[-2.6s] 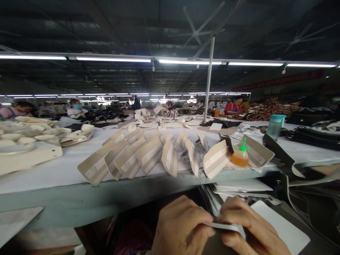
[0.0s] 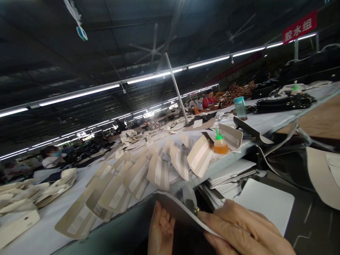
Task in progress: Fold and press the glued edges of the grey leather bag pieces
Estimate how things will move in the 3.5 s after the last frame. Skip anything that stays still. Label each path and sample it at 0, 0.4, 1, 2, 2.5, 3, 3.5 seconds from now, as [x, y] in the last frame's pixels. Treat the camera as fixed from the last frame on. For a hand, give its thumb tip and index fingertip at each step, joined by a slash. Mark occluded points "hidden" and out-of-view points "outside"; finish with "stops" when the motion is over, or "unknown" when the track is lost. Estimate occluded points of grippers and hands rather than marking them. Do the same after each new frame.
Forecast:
grey leather bag piece: [186, 216] [192, 203] [190, 224] [182, 225] [185, 223] [181, 224] [184, 229]
left hand: [163, 201]/[165, 194] [164, 199]/[165, 196] [174, 209]/[185, 211] [164, 216]/[160, 207] [160, 221]/[160, 214] [165, 211]/[158, 214] [173, 214]/[171, 223]

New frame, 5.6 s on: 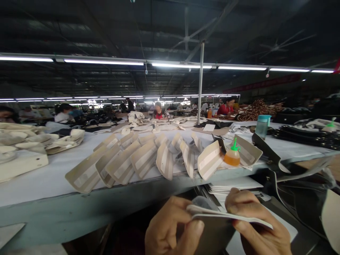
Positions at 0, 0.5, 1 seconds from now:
grey leather bag piece: [218, 232] [211, 222] [208, 218]
left hand: [197, 215]/[195, 231] [190, 206]/[187, 224] [187, 203]/[179, 212]

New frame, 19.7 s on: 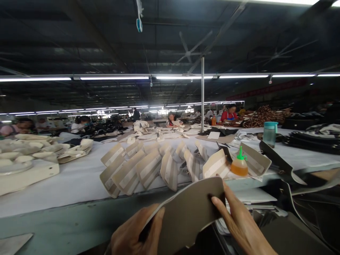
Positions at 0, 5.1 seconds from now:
grey leather bag piece with beige lining: [186, 212] [215, 231]
right hand: [212, 195]/[213, 177] [243, 228]/[235, 227]

